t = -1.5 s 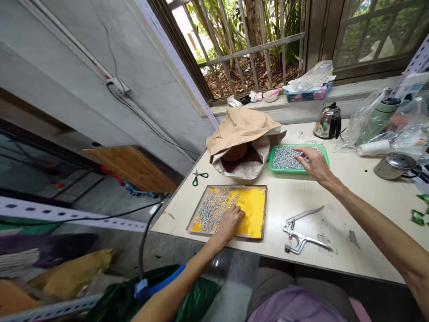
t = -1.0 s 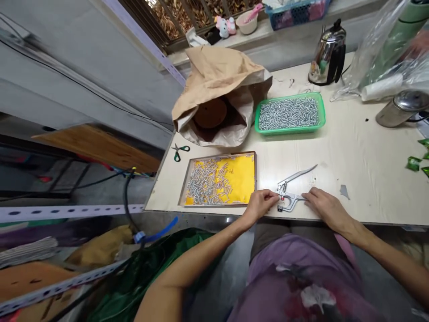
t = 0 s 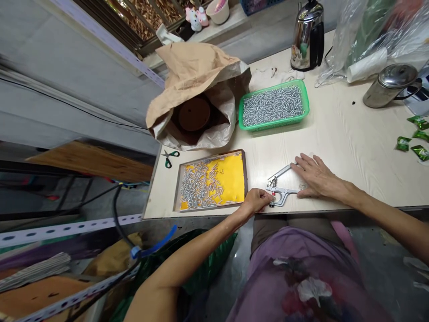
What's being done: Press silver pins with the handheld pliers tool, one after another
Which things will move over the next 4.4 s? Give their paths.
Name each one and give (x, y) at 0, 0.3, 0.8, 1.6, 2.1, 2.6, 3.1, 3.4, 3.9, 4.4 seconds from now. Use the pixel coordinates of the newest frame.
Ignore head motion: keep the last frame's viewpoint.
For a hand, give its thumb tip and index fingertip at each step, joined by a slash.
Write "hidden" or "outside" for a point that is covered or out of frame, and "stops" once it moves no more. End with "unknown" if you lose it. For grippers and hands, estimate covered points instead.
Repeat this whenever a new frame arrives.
silver handheld press pliers: (282, 189) (282, 189) (285, 187) (296, 190) (280, 188) (274, 185) (281, 193) stops
left hand: (275, 197)/(270, 203) (274, 197)/(270, 203) (280, 194)/(279, 188) (294, 192)/(292, 189) (312, 220)/(310, 198) (258, 212)/(263, 208) (215, 182)/(220, 183) (213, 179)/(215, 184) (269, 195)/(268, 198) (263, 203)/(265, 205)
right hand: (295, 193)/(288, 165) (297, 193)/(286, 169) (299, 191)/(296, 180) (300, 187)/(300, 191) (299, 169)/(300, 171) (270, 198)/(274, 203) (263, 139)/(262, 136) (269, 104)/(265, 96) (296, 198)/(294, 199) (296, 197)/(296, 200)

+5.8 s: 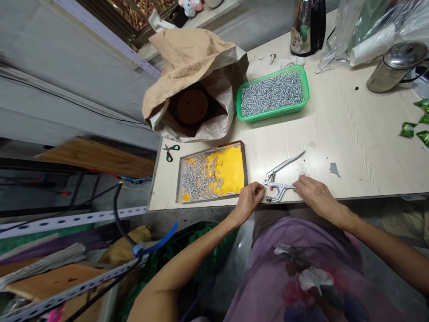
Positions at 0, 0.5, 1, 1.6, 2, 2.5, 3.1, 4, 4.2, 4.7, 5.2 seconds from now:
silver handheld press pliers: (281, 183) (281, 183) (281, 183) (281, 183) (281, 184) (281, 184) (283, 183) (295, 184) (295, 179) (280, 173) (276, 170)
left hand: (262, 189)/(263, 192) (275, 192)/(268, 194) (272, 192)/(268, 195) (277, 195)/(268, 197) (277, 196)/(269, 197) (273, 196)/(267, 198) (280, 190)/(278, 182) (292, 188)/(289, 185) (293, 184)/(293, 173) (307, 190)/(309, 178) (230, 174)/(233, 174)
right hand: (297, 186)/(296, 191) (296, 187)/(296, 191) (299, 187)/(296, 192) (299, 187)/(296, 191) (296, 190)/(294, 188) (291, 188)/(286, 164) (293, 186)/(291, 176) (300, 183)/(299, 187) (299, 182)/(297, 173) (293, 151)/(292, 153) (258, 175)/(258, 181)

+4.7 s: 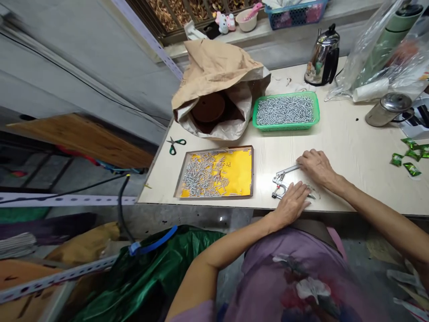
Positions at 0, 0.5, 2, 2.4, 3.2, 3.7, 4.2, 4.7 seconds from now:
silver handheld press pliers: (284, 182) (282, 177) (287, 184) (287, 184) (286, 184) (297, 181) (297, 184) (283, 182)
left hand: (308, 200)/(311, 189) (237, 176)/(239, 176) (277, 187)/(273, 192) (278, 189)/(271, 196) (274, 187)/(269, 193) (291, 189)/(299, 174) (294, 187)/(293, 182) (309, 209)/(308, 188)
right hand: (299, 163)/(297, 164) (266, 180)/(264, 185) (301, 190)/(299, 193) (303, 191)/(300, 195) (297, 187)/(294, 172) (299, 189)/(300, 171) (300, 184)/(299, 183) (303, 162)/(302, 165)

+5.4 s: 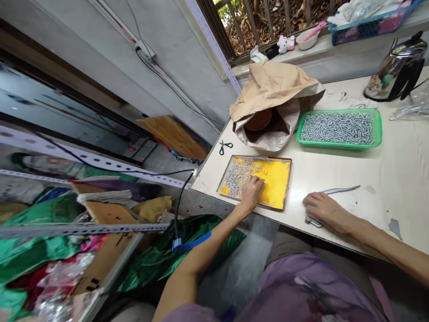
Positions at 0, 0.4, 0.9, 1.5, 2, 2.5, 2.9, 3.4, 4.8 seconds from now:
silver handheld press pliers: (322, 204) (326, 210) (325, 211) (324, 211) (325, 210) (324, 210) (323, 211) (339, 214) (323, 209)
left hand: (262, 185)/(265, 186) (258, 180)/(259, 186) (315, 209)/(308, 214) (312, 215)/(304, 221) (310, 217)/(305, 223) (310, 217)/(305, 222) (308, 213)/(305, 216) (334, 218)/(341, 207) (337, 246)/(339, 233)
right hand: (306, 210)/(307, 213) (333, 126)/(328, 123) (343, 221)/(336, 218) (352, 226)/(342, 228) (355, 228)/(343, 229) (335, 221)/(337, 191) (339, 220)/(342, 209) (342, 219)/(340, 210) (309, 218)/(313, 223)

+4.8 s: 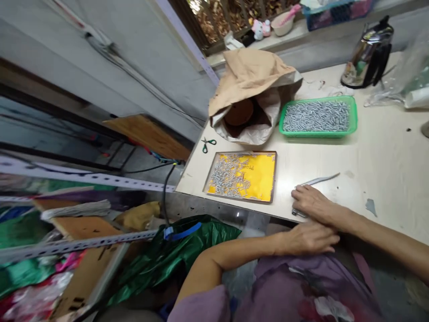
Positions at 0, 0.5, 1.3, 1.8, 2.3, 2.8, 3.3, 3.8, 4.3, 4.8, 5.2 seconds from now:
silver handheld press pliers: (307, 194) (303, 200) (307, 198) (309, 199) (311, 199) (309, 199) (323, 197) (322, 201) (311, 197) (304, 193) (303, 194)
left hand: (320, 226)/(322, 215) (240, 162)/(244, 164) (296, 200)/(290, 202) (298, 205)/(291, 207) (294, 207)/(292, 208) (296, 207)/(292, 209) (319, 209)/(322, 190) (317, 206)/(315, 202) (323, 227)/(326, 209) (252, 187)/(255, 183) (243, 161)/(245, 164)
right hand: (295, 204)/(298, 208) (297, 153)/(294, 154) (322, 206)/(318, 205) (329, 207)/(324, 213) (319, 209)/(321, 189) (316, 204)/(318, 183) (319, 204)/(319, 191) (327, 203)/(321, 205) (323, 196)/(318, 183) (298, 200)/(296, 207) (300, 195)/(292, 201)

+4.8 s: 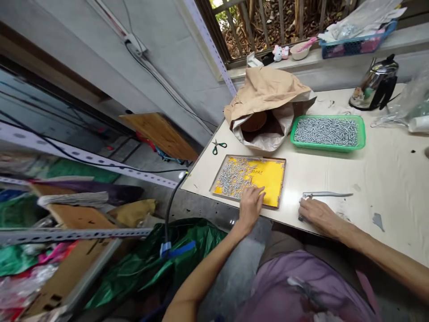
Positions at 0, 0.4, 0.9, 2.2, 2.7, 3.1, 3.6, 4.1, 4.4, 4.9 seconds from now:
silver handheld press pliers: (315, 202) (315, 204) (329, 193) (327, 209) (325, 209) stops
left hand: (263, 192)/(266, 188) (254, 166)/(255, 170) (276, 177)/(278, 179) (317, 223)/(319, 225) (318, 229)/(320, 230) (318, 211)/(309, 215) (309, 216)/(307, 217) (306, 216)/(305, 218) (306, 219)/(305, 221) (308, 220)/(306, 221)
right hand: (307, 210)/(304, 217) (309, 205)/(301, 210) (326, 187)/(321, 188) (347, 209)/(339, 208) (342, 192)/(338, 197) (347, 220)/(339, 225) (345, 220)/(338, 225) (345, 220)/(337, 223) stops

